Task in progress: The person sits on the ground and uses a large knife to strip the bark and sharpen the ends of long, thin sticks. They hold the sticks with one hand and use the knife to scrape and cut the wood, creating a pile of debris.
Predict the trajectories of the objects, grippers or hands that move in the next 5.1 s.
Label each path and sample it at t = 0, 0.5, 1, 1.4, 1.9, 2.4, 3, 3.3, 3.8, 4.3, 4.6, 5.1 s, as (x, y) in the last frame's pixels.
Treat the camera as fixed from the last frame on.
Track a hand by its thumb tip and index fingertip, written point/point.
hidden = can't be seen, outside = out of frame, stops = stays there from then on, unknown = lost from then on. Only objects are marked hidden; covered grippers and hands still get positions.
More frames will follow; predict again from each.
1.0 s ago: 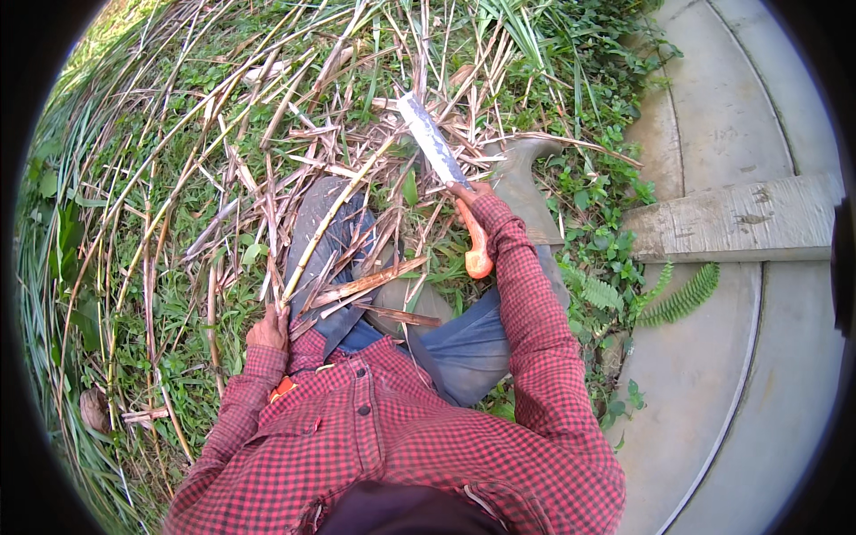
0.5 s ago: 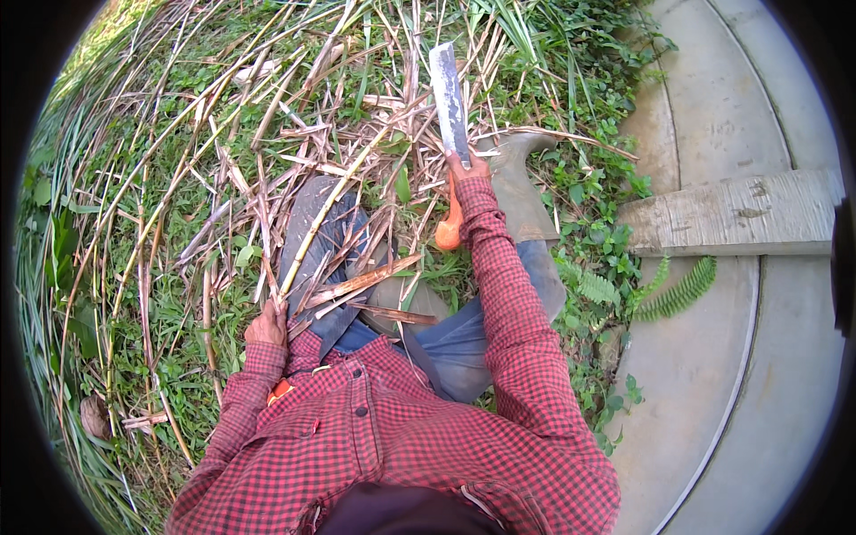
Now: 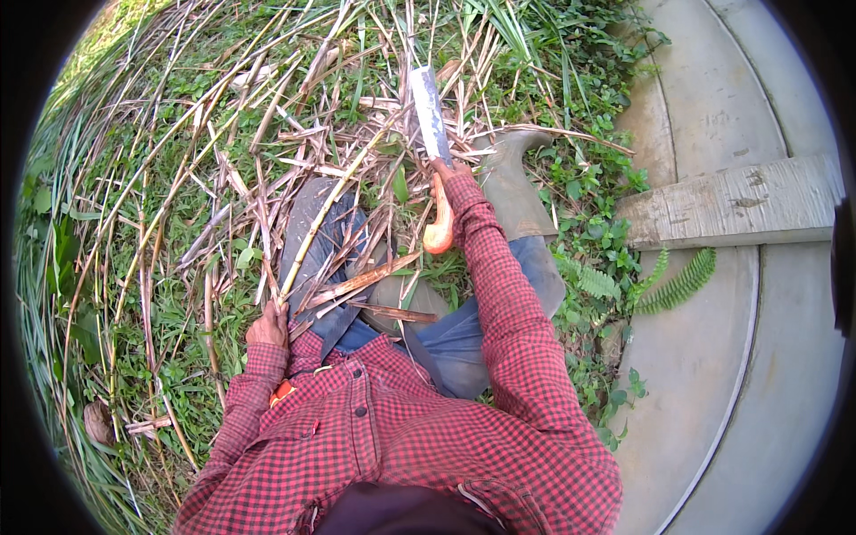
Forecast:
machete with orange handle: (436, 150) (378, 192) (370, 177) (322, 162) (452, 102) (405, 179) (404, 199) stops
stripped yellow-brown cane stalk: (288, 285) (286, 289) (282, 276) (266, 261) (248, 288) (254, 303) (277, 312) (234, 339) (125, 347) (48, 278) hidden (127, 166)
left hand: (285, 307)/(274, 309) (284, 306)/(274, 308) (268, 292)/(267, 321) (248, 291)/(248, 321) (232, 314)/(235, 345) (250, 319)/(258, 330) (279, 323)/(281, 333) (255, 354)/(229, 336) (99, 405)/(95, 414) unknown
right hand: (432, 156)/(431, 166) (391, 211)/(405, 202) (400, 224)/(408, 191) (405, 184)/(403, 162) (470, 157)/(488, 134) (406, 229)/(423, 206) (305, 272)/(282, 242) (270, 185)/(294, 174) (224, 166)/(249, 144) (272, 22)/(310, 5) outside outside

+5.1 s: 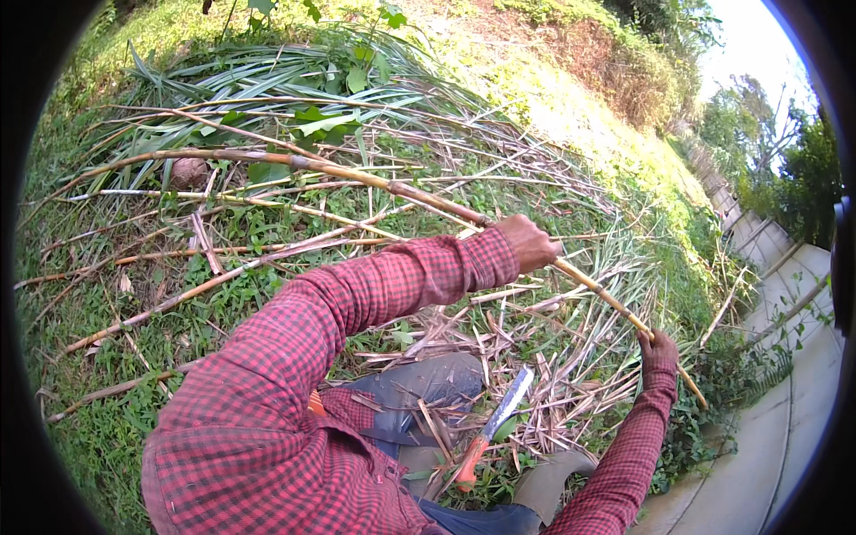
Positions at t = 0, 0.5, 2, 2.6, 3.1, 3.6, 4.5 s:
stripped yellow-brown cane stalk: (448, 207) (353, 323) (416, 218) (412, 270) (456, 283) (436, 76) hidden
left hand: (550, 254)/(538, 248) (320, 369)/(330, 353) outside (187, 134)/(196, 136) (351, 228)/(364, 220) (404, 62)/(418, 68) (393, 238)/(393, 232)
right hand: (639, 332)/(650, 340) (593, 375)/(609, 375) (570, 382)/(584, 391) (568, 367)/(592, 374) (585, 354)/(614, 357) (547, 462)/(556, 457) (470, 489)/(475, 488)

